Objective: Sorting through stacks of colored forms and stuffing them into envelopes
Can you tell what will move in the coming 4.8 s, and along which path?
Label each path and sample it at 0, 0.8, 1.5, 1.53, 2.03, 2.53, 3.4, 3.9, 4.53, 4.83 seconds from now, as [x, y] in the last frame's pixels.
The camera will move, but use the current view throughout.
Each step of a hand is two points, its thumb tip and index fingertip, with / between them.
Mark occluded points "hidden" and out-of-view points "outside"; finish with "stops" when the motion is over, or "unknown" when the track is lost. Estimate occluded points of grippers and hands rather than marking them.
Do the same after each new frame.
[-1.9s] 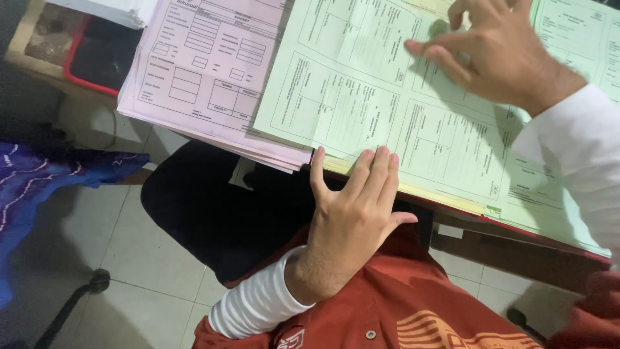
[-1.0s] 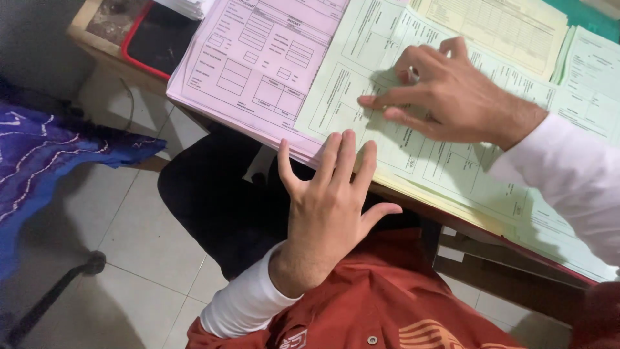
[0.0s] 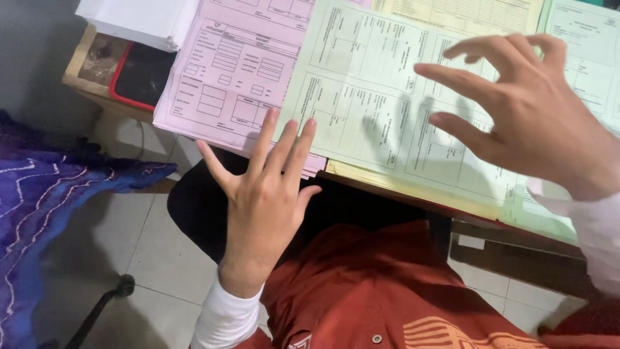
green form sheet: [418, 97] [519, 123] outside outside outside outside outside [616, 140] stops
white envelope: hidden hidden outside outside outside outside outside outside outside [459, 186]
left hand: [320, 191]/[316, 125] [461, 257]/[462, 248] [601, 200]/outside [608, 203]/outside outside/[586, 33] [582, 77]/[604, 12] [575, 169]/outside [587, 174]/outside outside [448, 231]/[428, 224]
right hand: [432, 125]/[417, 68] [475, 211]/[468, 207] outside outside outside [564, 222]/[608, 184] unknown

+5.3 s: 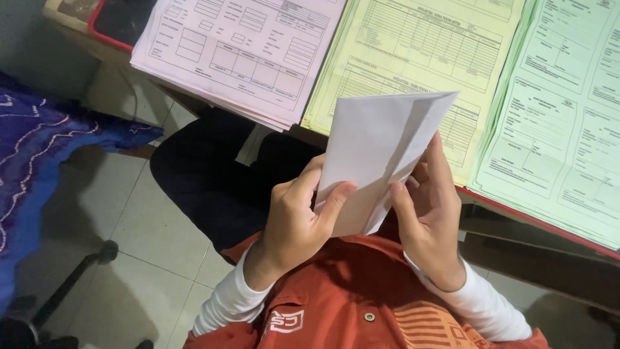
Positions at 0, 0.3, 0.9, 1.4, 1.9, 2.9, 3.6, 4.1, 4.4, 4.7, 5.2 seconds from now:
white envelope: [378, 160] [381, 166] [390, 162] [395, 173] [387, 171] [347, 159] [342, 156] [355, 152] [356, 157] [357, 158] [371, 168]
creased yellow form sheet: hidden hidden hidden hidden hidden [404, 179] [400, 169] [411, 159] [414, 171] [415, 166] [419, 171]
left hand: [351, 186]/[342, 168] [347, 189]/[343, 167] [327, 186]/[333, 170] [334, 189]/[339, 156] [317, 176]/[328, 200] [290, 160]/[299, 192] [294, 156]/[308, 157] [294, 169]/[308, 158] [294, 170]/[305, 158] [299, 173]/[308, 166] [313, 179]/[318, 181]
right hand: [397, 184]/[436, 132] [389, 186]/[393, 171] [404, 174]/[448, 177] [391, 209]/[398, 203] [410, 207]/[407, 203] [384, 196]/[392, 202] [384, 190]/[392, 182] [403, 180]/[450, 131] [403, 189]/[426, 157] [398, 189]/[454, 126] [395, 182]/[403, 156]

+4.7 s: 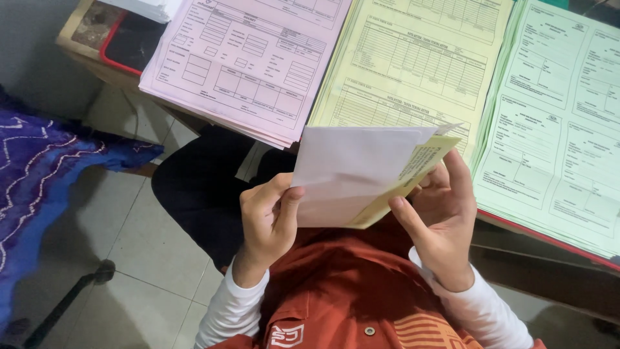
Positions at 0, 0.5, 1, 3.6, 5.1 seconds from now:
white envelope: [354, 173] [367, 182] [312, 155] outside hidden
creased yellow form sheet: [409, 179] [412, 184] [454, 172] [428, 153] [449, 122]
left hand: [298, 188]/[307, 182] [312, 194]/[317, 195] [256, 163]/[271, 170] outside unknown
right hand: [394, 202]/[443, 141] [390, 195]/[396, 171] [468, 171]/[482, 168] [456, 165]/[451, 145] [439, 184]/[432, 179]

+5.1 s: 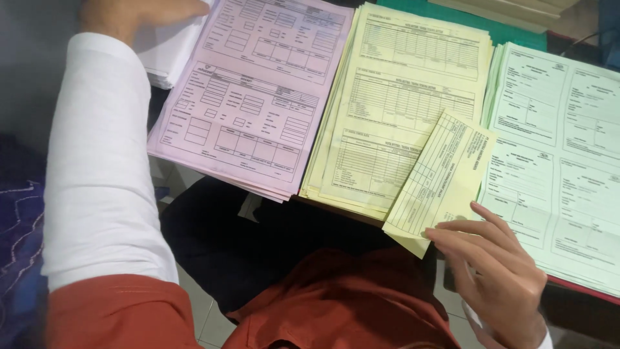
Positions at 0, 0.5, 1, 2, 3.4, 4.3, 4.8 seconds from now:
creased yellow form sheet: [444, 179] [479, 174] [393, 190] [364, 200] [374, 144] [375, 132] [372, 131]
right hand: [439, 240]/[432, 237] [541, 196]/[537, 206] [438, 297]/[423, 250] [414, 220]/[444, 238] [511, 173]/[515, 151] [450, 198]/[416, 174] [439, 138]/[435, 109]

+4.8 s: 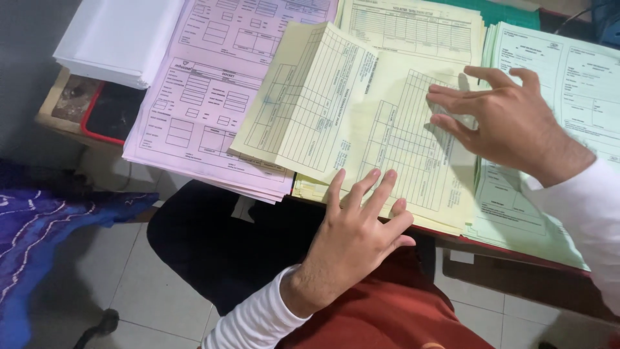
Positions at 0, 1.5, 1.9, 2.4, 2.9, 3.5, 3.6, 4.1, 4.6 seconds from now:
creased yellow form sheet: [366, 124] [357, 128] [351, 132] [353, 128] [355, 124] [356, 123] [359, 123] stops
left hand: [415, 243]/[396, 215] [345, 191]/[291, 143] [337, 191]/[293, 150] [333, 191]/[292, 146] [344, 182]/[311, 138] [378, 223]/[349, 177] stops
right hand: [436, 128]/[430, 97] [372, 75]/[386, 83] [308, 136]/[286, 128] [324, 42]/[330, 44] [360, 138]/[359, 129] [407, 110]/[400, 70] [401, 150]/[396, 84] [424, 104]/[450, 55] [434, 95]/[454, 91]

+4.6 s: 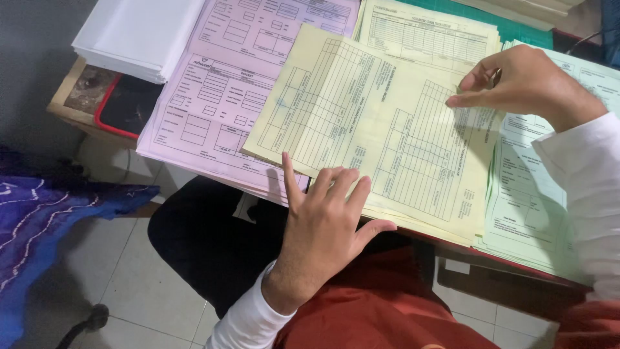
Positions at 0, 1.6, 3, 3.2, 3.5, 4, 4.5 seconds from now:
creased yellow form sheet: [378, 131] [386, 123] [414, 113] stops
left hand: [396, 227]/[363, 182] [385, 231]/[392, 227] [447, 237]/[450, 179] [449, 232]/[441, 173] [448, 226]/[436, 176] stops
right hand: [450, 104]/[470, 101] [462, 21]/outside [466, 38]/[473, 17] [448, 47]/[460, 27] [402, 121]/[387, 79] [394, 129]/[390, 52] [394, 123]/[394, 41]

